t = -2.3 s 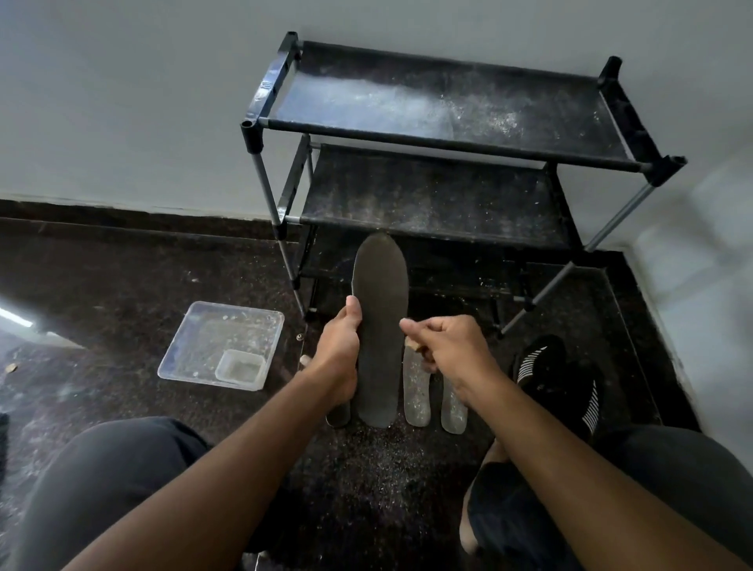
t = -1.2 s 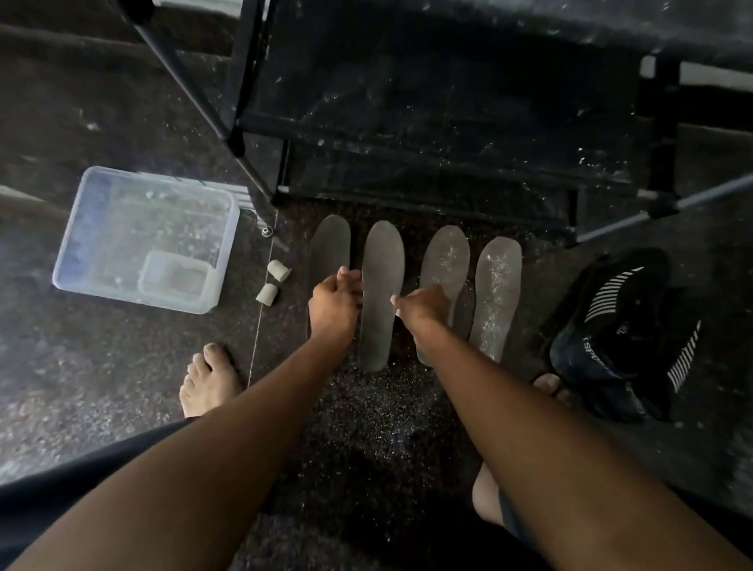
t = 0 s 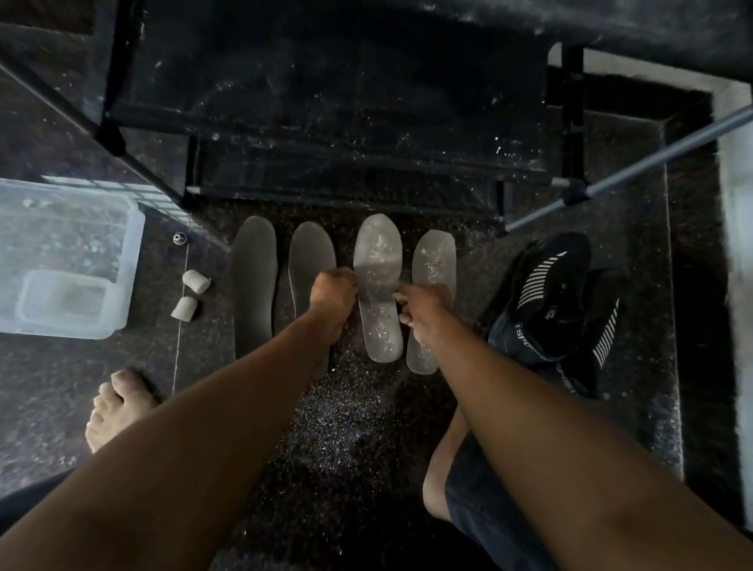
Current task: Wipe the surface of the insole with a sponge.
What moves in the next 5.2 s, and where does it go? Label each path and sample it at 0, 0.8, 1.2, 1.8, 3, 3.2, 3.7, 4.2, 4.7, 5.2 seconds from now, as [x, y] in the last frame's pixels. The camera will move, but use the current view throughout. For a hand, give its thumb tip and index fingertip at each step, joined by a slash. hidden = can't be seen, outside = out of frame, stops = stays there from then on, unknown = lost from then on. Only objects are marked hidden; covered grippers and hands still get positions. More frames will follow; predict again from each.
dusty light grey insole: [378, 287] [375, 295] [374, 301] [346, 256] [295, 252] [302, 263] [295, 287] [289, 297] [273, 264] [259, 242]
small beige sponge: hidden hidden [402, 318] [434, 403] hidden hidden hidden hidden hidden hidden
left hand: [348, 280]/[362, 282] [345, 286]/[343, 291] [342, 288]/[356, 294] [191, 219]/[271, 260] unknown
right hand: [396, 291]/[398, 294] [388, 298]/[394, 297] [392, 312]/[399, 313] [376, 381]/[379, 380] unknown

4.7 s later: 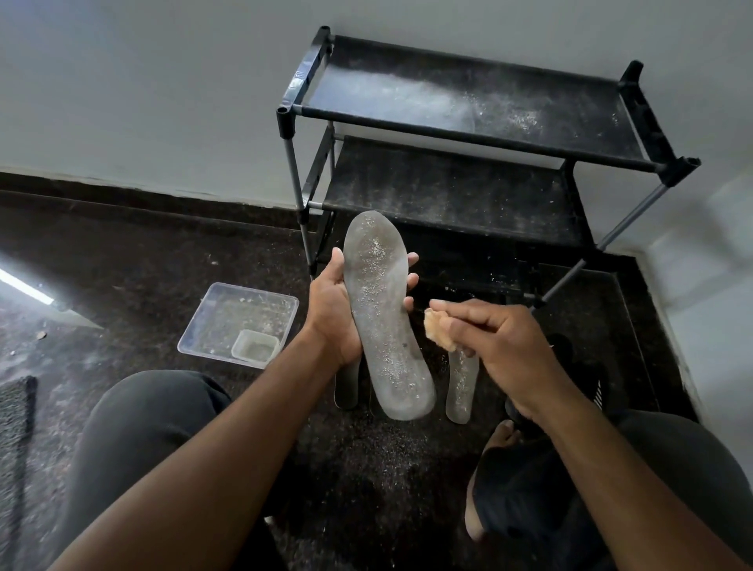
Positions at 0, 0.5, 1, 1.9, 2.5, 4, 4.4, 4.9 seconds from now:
dusty light grey insole: [382, 316] [375, 306] [382, 311] [388, 315] [382, 306] [393, 323] [403, 334] [404, 342]
small beige sponge: [438, 328] [398, 385] [399, 368] [389, 374] [393, 373] [407, 322] [406, 310] [393, 322]
left hand: [339, 250]/[396, 256] [326, 247]/[390, 254] [339, 245]/[407, 260] [346, 249]/[420, 268] [340, 247]/[409, 258] [353, 253]/[415, 267] [371, 257]/[430, 283] [380, 257]/[437, 287]
right hand: [444, 320]/[431, 304] [400, 389]/[394, 379] [406, 373]/[399, 365] [397, 383]/[390, 369] [389, 380]/[389, 379] [413, 330]/[404, 317] [416, 320]/[409, 315] [404, 326]/[397, 323]

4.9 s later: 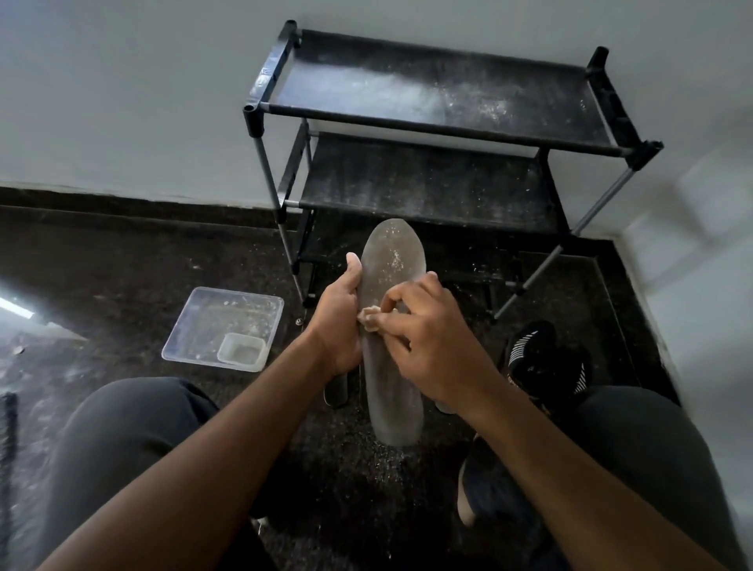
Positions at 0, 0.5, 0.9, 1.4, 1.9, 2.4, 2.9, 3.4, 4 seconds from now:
dusty light grey insole: [384, 337] [374, 324] [377, 332] [375, 319] [369, 319] [374, 323] [373, 321] [378, 331] [387, 341]
small beige sponge: [369, 318] [365, 341] [388, 325] [378, 330] [379, 393] [368, 316] [362, 329] [382, 331] [396, 282]
left hand: [355, 254]/[414, 281] [352, 251]/[415, 278] [349, 253]/[403, 280] [345, 247]/[410, 274] [336, 248]/[396, 267] [340, 247]/[399, 266] [338, 247]/[398, 265] [351, 249]/[408, 278] [365, 256]/[417, 283]
right hand: [380, 321]/[374, 319] [377, 341]/[365, 338] [394, 331]/[388, 330] [378, 339]/[376, 338] [383, 387]/[378, 386] [372, 326]/[363, 316] [371, 345]/[361, 339] [391, 330]/[380, 327] [406, 289]/[398, 283]

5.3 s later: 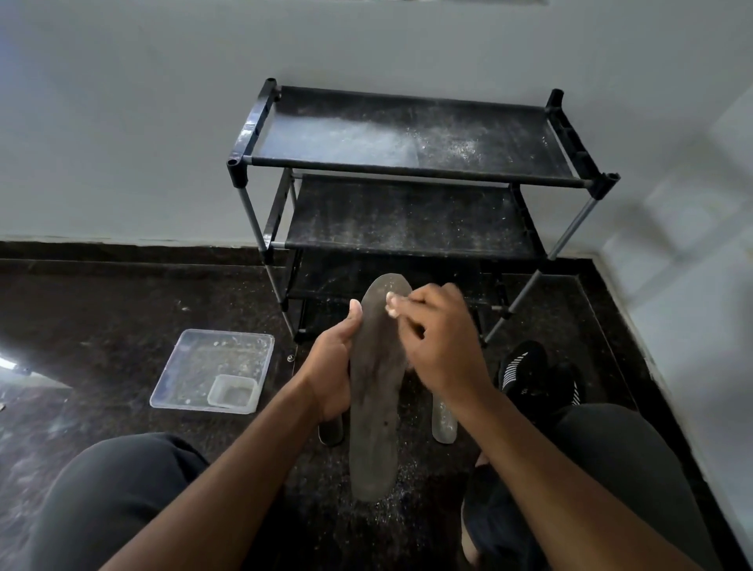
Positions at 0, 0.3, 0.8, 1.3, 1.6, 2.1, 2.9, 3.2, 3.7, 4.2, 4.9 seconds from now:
dusty light grey insole: [378, 387] [378, 395] [377, 400] [377, 403] [374, 401] [370, 392] [376, 412] [373, 403] [379, 396] [382, 386] [383, 391]
small beige sponge: [392, 305] [405, 292] [372, 324] [393, 291] [388, 300] [356, 346] [385, 299] [364, 318] [381, 301] [368, 314] [359, 313]
left hand: [357, 301]/[404, 320] [365, 307]/[411, 329] [366, 309]/[409, 328] [365, 309]/[411, 328] [360, 306]/[408, 326] [340, 301]/[392, 324] [371, 309]/[420, 330] [358, 307]/[407, 326] [359, 301]/[408, 320] [347, 296]/[405, 315] [340, 296]/[402, 318]
right hand: [398, 310]/[391, 302] [411, 301]/[405, 287] [380, 320]/[370, 313] [404, 298]/[397, 286] [400, 300]/[397, 282] [354, 340]/[353, 333] [397, 302]/[395, 293] [374, 324]/[371, 318] [387, 310]/[386, 304] [376, 317]/[374, 305] [364, 326]/[360, 318]

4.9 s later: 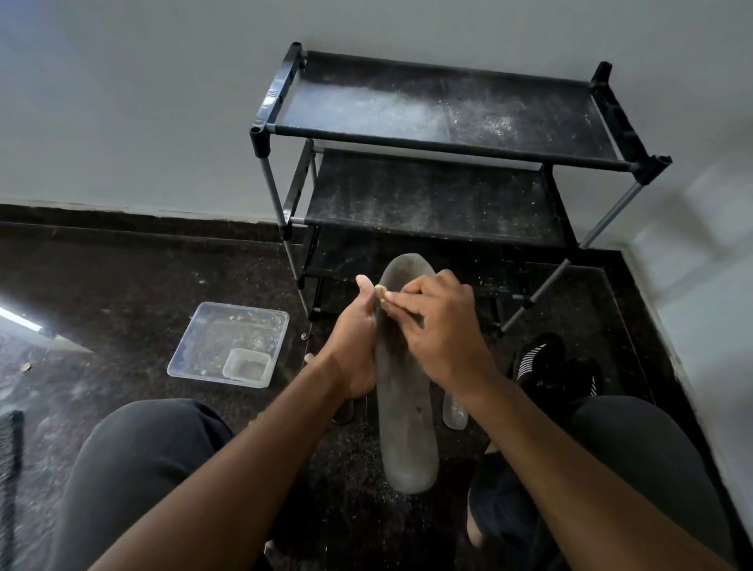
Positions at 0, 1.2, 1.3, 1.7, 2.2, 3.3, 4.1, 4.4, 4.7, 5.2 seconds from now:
dusty light grey insole: [401, 374] [390, 379] [385, 381] [381, 363] [385, 363] [382, 365] [376, 340] [382, 316] [395, 319] [397, 319]
small beige sponge: [381, 293] [400, 317] [405, 294] [391, 333] [390, 307] [365, 330] [380, 320] [391, 294] [414, 276] [400, 285]
left hand: [362, 275]/[425, 302] [378, 281]/[419, 308] [378, 280]/[417, 304] [352, 270]/[396, 297] [356, 272]/[398, 298] [358, 267]/[405, 295] [329, 261]/[388, 278] [349, 264]/[407, 291] [359, 270]/[416, 287] [362, 273]/[418, 297]
right hand: [387, 307]/[383, 299] [405, 313]/[404, 309] [407, 297]/[408, 293] [391, 330]/[393, 326] [396, 311]/[397, 303] [373, 331]/[367, 326] [383, 320]/[388, 317] [395, 297]/[398, 295] [421, 282]/[424, 280] [404, 292]/[406, 295]

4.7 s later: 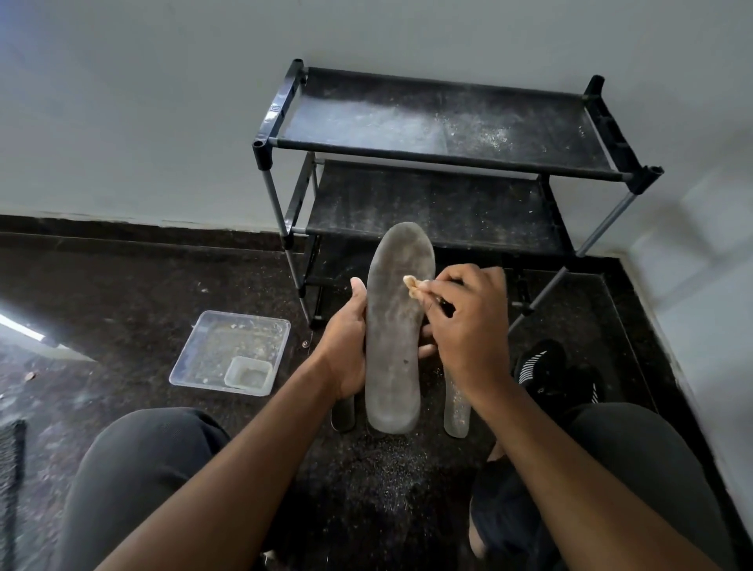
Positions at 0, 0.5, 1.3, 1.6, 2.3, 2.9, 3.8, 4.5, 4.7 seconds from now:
dusty light grey insole: [394, 327] [396, 327] [385, 330] [391, 338] [374, 318] [376, 306] [386, 317] [372, 309] [387, 292]
small beige sponge: [413, 285] [399, 294] [375, 317] [374, 322] [367, 335] [368, 318] [392, 307] [384, 329] [393, 318]
left hand: [359, 279]/[415, 295] [362, 282]/[417, 305] [359, 283]/[410, 303] [368, 286]/[416, 303] [339, 278]/[395, 290] [332, 271]/[392, 283] [353, 271]/[406, 288] [334, 263]/[399, 284] [349, 271]/[413, 291]
right hand: [419, 291]/[422, 288] [403, 300]/[405, 303] [381, 316]/[382, 314] [379, 324]/[375, 322] [374, 332]/[374, 330] [372, 321]/[376, 323] [397, 314]/[397, 311] [385, 334]/[386, 326] [390, 321]/[393, 304]

